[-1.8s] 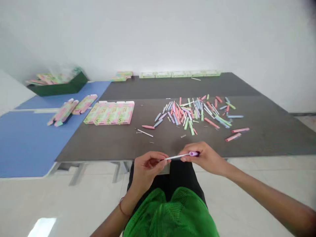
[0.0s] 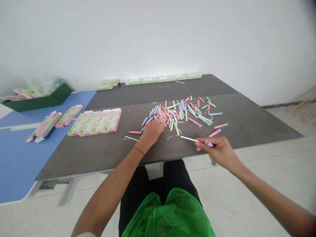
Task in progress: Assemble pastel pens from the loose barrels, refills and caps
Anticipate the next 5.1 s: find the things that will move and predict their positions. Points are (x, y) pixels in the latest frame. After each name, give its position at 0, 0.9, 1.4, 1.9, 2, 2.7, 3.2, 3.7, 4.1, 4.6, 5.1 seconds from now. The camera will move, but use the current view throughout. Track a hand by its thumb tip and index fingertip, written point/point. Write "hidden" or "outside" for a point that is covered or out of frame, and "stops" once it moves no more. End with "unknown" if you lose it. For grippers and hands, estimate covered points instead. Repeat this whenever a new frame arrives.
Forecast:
purple upper pen barrel with clip: (209, 144) (209, 155) (201, 151) (186, 136) (184, 137) (188, 142) (191, 144) stops
purple tapered lower pen barrel: (145, 128) (145, 128) (145, 128) (145, 128) (145, 128) (145, 128) (145, 128) (147, 125) (150, 122) (147, 149) (146, 156)
white pen refill: (190, 139) (184, 147) (179, 149) (171, 149) (172, 148) (173, 149) hidden hidden hidden (173, 153) (161, 157)
small metal pen spring: hidden (171, 146) (169, 149) (166, 149) (165, 149) (162, 150) hidden hidden hidden hidden (152, 161)
left hand: (162, 128)/(162, 131) (166, 146)/(168, 145) (170, 152)/(171, 151) (161, 152)/(163, 153) (163, 150)/(164, 152) (152, 139)/(155, 136) (145, 119)/(145, 120) (150, 119)/(148, 120) (153, 124)/(153, 122) (150, 152)/(151, 150) (141, 163)/(149, 156)
right hand: (195, 142)/(195, 148) (196, 150)/(188, 151) (188, 150)/(183, 154) (187, 139)/(177, 135) (186, 139)/(176, 137) (190, 144)/(185, 140) (160, 154)/(160, 149) (161, 148)/(161, 152) (171, 140)/(168, 142) (164, 143)/(165, 142) (155, 164)/(155, 162)

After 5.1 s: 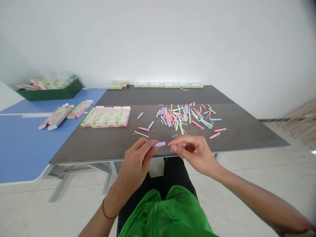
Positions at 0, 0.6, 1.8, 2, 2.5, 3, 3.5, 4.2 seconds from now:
purple upper pen barrel with clip: (194, 142) (194, 142) (194, 142) (194, 142) (194, 142) (192, 141) (196, 138) (203, 141)
purple tapered lower pen barrel: (159, 145) (160, 151) (159, 152) (161, 151) (158, 147) (153, 145) (151, 145) (149, 145)
white pen refill: (173, 145) (175, 150) (168, 150) (169, 149) (167, 147) (159, 145) (161, 143) (161, 143)
left hand: (157, 148)/(162, 145) (157, 155)/(162, 149) (164, 153)/(166, 152) (161, 152)/(163, 151) (157, 149)/(158, 148) (151, 146)/(153, 145) (158, 144)/(160, 137) (173, 138)/(171, 138)
right hand: (170, 148)/(169, 148) (170, 151)/(163, 155) (162, 143)/(161, 143) (166, 146)/(161, 142) (167, 151)/(165, 138) (188, 142)/(187, 142) (195, 141)/(193, 139) (202, 143)/(199, 141)

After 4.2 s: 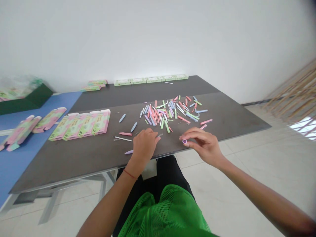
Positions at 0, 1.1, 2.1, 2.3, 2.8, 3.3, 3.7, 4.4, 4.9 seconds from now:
purple upper pen barrel with clip: (185, 142) (184, 144) (180, 135) (179, 135) (179, 138) (181, 136) stops
small clear pen plunger: (160, 135) (175, 145) hidden hidden hidden hidden hidden hidden hidden
left hand: (158, 138)/(157, 139) (174, 148)/(177, 147) (115, 142)/(116, 140) (113, 144)/(114, 142) (105, 156)/(104, 164) (106, 157)/(103, 164) (106, 156)/(103, 164) (107, 156)/(103, 164) (136, 120)/(139, 120)
right hand: (185, 143)/(182, 141) (182, 147)/(177, 145) (181, 138)/(179, 135) (181, 137)/(179, 134) (181, 139)/(178, 137) (183, 137)/(179, 137) stops

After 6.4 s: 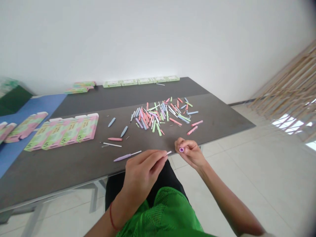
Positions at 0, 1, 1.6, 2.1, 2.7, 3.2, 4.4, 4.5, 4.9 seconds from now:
purple upper pen barrel with clip: (182, 149) (174, 157) (174, 158) (173, 160) (172, 159) (171, 156) (155, 152) stops
purple tapered lower pen barrel: (122, 157) (122, 157) (122, 157) (122, 157) (122, 157) hidden (134, 155) (135, 155) (141, 158)
white pen refill: (136, 153) (136, 153) (136, 153) (136, 153) (136, 153) (136, 153) (145, 153) (145, 153) hidden
left hand: (165, 157)/(169, 156) (171, 167)/(177, 161) (168, 167)/(174, 161) (170, 164)/(173, 163) (168, 165)/(170, 163) (136, 161)/(138, 152) (128, 159)/(133, 154) (130, 160)/(134, 154) (137, 161)/(141, 157)
right hand: (183, 151)/(181, 148) (177, 159)/(174, 156) (177, 159)/(173, 156) (176, 159)/(172, 157) (175, 159)/(172, 157) (173, 156)/(171, 155) (156, 152)/(154, 150) (155, 152)/(154, 150) (154, 155)/(153, 152)

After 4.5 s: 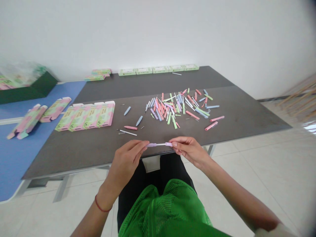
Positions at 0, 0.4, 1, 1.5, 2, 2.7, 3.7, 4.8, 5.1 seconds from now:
purple upper pen barrel with clip: (170, 144) (171, 146) (177, 145) (177, 144) (176, 144) (171, 146) (171, 141) (166, 150) (166, 154)
purple tapered lower pen barrel: (151, 145) (157, 148) (160, 147) (160, 147) (159, 146) (160, 147) (156, 143) (149, 150) (151, 154)
left hand: (146, 148)/(150, 143) (153, 150)/(157, 147) (154, 150)/(157, 147) (157, 151)/(159, 148) (156, 150)/(157, 148) (153, 152)/(160, 151) (153, 146)/(155, 143) (155, 153)/(153, 149) (159, 157)/(159, 152)
right hand: (172, 144)/(170, 142) (170, 147)/(168, 144) (168, 148)/(170, 144) (169, 146)/(170, 143) (168, 147)/(168, 147) (162, 143)/(168, 151) (166, 146)/(164, 142) (166, 153)/(159, 147) (163, 156)/(160, 157)

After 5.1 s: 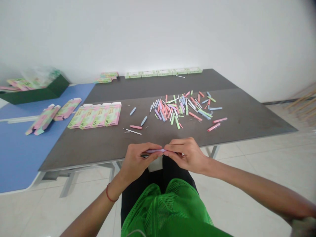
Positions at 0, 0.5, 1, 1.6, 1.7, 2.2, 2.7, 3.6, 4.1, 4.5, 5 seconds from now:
purple upper pen barrel with clip: (169, 152) (170, 154) (174, 150) (169, 150) (169, 150) (171, 151) (169, 152) (177, 155) (178, 155) (173, 145) (172, 144)
left hand: (163, 154)/(163, 149) (161, 154)/(161, 153) (159, 153)/(159, 149) (158, 153)/(157, 139) (154, 146)/(157, 148) (157, 157)/(160, 148) (154, 155)/(162, 154) (154, 156)/(160, 155) (152, 158)/(158, 158) (151, 154)/(152, 154) (150, 152)/(151, 153)

